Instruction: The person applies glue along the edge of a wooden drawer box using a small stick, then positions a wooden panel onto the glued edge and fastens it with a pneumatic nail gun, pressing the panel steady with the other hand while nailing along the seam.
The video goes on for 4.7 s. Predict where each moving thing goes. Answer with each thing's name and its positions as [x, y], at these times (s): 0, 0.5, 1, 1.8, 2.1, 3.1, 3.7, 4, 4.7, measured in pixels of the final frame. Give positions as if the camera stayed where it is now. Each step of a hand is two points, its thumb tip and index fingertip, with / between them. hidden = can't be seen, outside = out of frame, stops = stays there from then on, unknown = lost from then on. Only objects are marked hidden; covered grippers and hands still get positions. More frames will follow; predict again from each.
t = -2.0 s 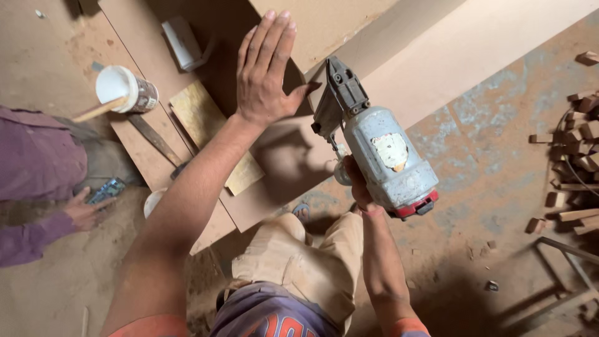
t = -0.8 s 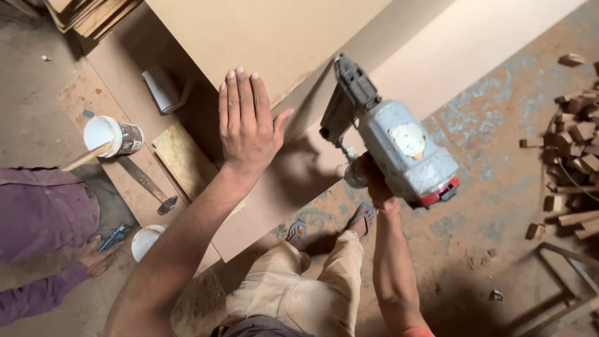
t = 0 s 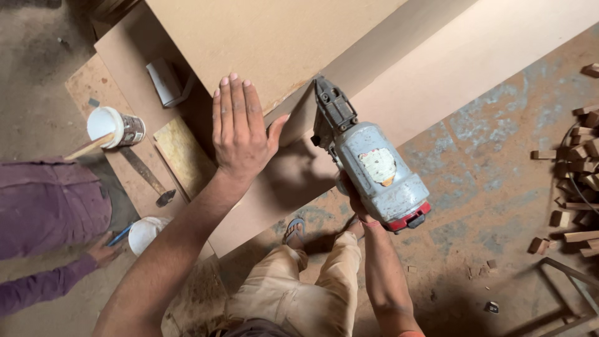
grey pneumatic nail gun: [369, 157] [433, 107] [440, 109] [447, 108] [509, 67] [528, 57] [592, 23] outside outside
left hand: [287, 114]/[245, 82] [354, 61]/outside [363, 53]/outside [353, 56]/outside [391, 30]/outside outside outside outside outside
right hand: [349, 178]/[353, 164] [395, 133]/[399, 124] [408, 135]/[416, 122] [414, 136]/[422, 125] [464, 107]/[471, 90] [487, 86]/[493, 67] [539, 56]/[544, 39] [564, 29]/[566, 7] [548, 47]/[561, 23]

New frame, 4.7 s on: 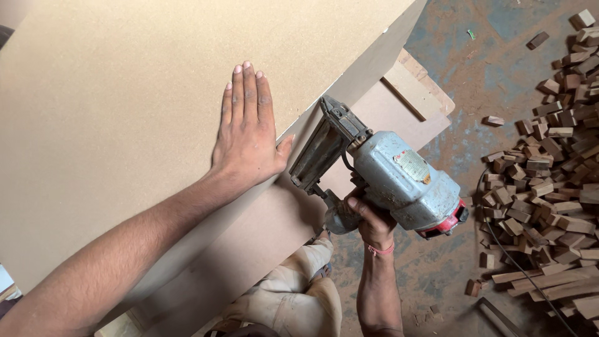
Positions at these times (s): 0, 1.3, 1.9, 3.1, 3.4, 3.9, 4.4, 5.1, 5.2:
grey pneumatic nail gun: [389, 170] outside outside [318, 89] [273, 83] [290, 87] [289, 78] [284, 62] [292, 45]
left hand: [285, 134]/[256, 75] [287, 148]/[247, 116] [246, 171]/[207, 161] [189, 254]/[145, 244] [182, 247]/[131, 238] [183, 245]/[128, 238] [187, 242]/[131, 238] [190, 241]/[142, 233] [197, 239]/[149, 231]
right hand: [354, 203]/[364, 179] outside outside [351, 160]/[348, 145] [299, 165]/[298, 132] [300, 170]/[326, 145] [306, 159]/[326, 141] [299, 144]/[315, 114] [307, 121]/[327, 103]

